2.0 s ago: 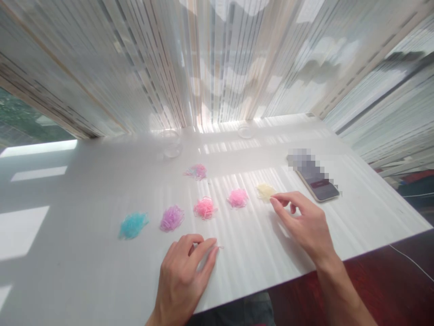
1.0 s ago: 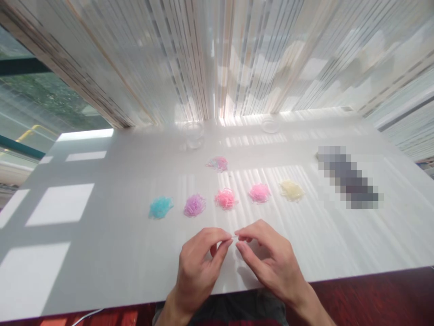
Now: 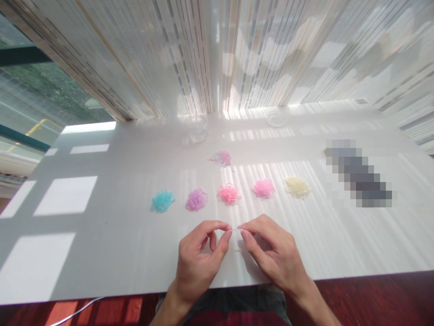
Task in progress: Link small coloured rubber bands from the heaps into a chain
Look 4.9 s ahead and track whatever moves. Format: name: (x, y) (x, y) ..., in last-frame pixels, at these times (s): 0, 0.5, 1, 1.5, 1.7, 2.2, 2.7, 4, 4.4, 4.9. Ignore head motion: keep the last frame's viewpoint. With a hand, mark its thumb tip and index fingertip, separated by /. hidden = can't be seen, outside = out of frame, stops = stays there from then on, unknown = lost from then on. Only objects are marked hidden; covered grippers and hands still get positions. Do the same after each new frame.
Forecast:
bunch of mixed-colour rubber bands: (222, 158) (222, 158) (222, 158) (222, 158) (222, 158) (222, 158) (222, 158) hidden hidden (233, 231)
single pale purple rubber band: (236, 229) (196, 209) (185, 202) hidden hidden hidden hidden hidden hidden hidden
left hand: (225, 232)/(226, 229) (191, 214)/(191, 211) (180, 206)/(182, 203) (181, 198)/(187, 197) (178, 198)/(185, 193) (172, 185)/(178, 173) (239, 162)/(223, 146) (218, 146)/(213, 150) (222, 237)/(223, 241) (234, 239)/(220, 229)
right hand: (244, 233)/(238, 234) (246, 230)/(239, 232) (243, 232)/(236, 233) (242, 233)/(236, 234) (242, 233)/(236, 235) (242, 232)/(237, 235) (250, 228)/(243, 233) (246, 229)/(242, 232) (256, 220)/(250, 218) (215, 177)/(216, 154)

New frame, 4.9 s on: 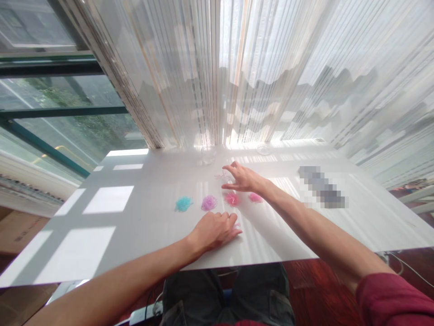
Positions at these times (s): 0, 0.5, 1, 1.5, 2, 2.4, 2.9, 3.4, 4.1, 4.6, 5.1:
bunch of mixed-colour rubber bands: (237, 226) (231, 227) (228, 229) (228, 229) (228, 229) (228, 229) (233, 226) (234, 225) (233, 227) (231, 223) (231, 224)
left hand: (239, 231)/(228, 224) (231, 225)/(222, 228) (220, 220)/(211, 228) (221, 223)/(211, 232) (219, 225)/(221, 227) (216, 222)/(219, 220) (232, 231)/(235, 221) (225, 232)/(228, 230) (226, 226)/(228, 226) (227, 226)/(228, 226) (222, 222)/(225, 222)
right hand: (224, 186)/(224, 171) (215, 176)/(219, 178) (218, 171)/(220, 170) (223, 170)/(223, 162) (231, 218)/(238, 224) (233, 217)/(237, 224) (244, 227)/(240, 225) (243, 227)/(239, 224) (241, 228)/(235, 225) (237, 227)/(233, 227) (240, 223)/(238, 226)

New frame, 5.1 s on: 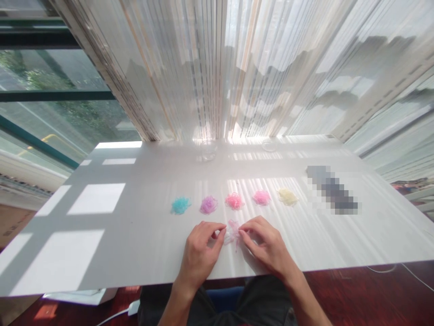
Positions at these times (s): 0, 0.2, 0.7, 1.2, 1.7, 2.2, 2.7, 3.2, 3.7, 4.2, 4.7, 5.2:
left hand: (223, 230)/(226, 229) (221, 228)/(224, 227) (226, 230)/(228, 230) (229, 234)/(230, 229) (230, 237)/(231, 236) (180, 216)/(183, 215) (168, 206)/(172, 203) (204, 228)/(207, 218) (226, 238)/(228, 236) (226, 239)/(228, 238) (227, 241)/(230, 242) (228, 238)/(229, 231)
right hand: (243, 231)/(240, 234) (245, 230)/(243, 234) (238, 233)/(235, 232) (244, 230)/(240, 231) (242, 236)/(237, 236) (242, 234)/(238, 235) (244, 230)/(241, 235) (251, 227)/(243, 222) (240, 234)/(232, 229) (237, 239)/(232, 238) (239, 236)/(232, 235) (242, 232)/(237, 232)

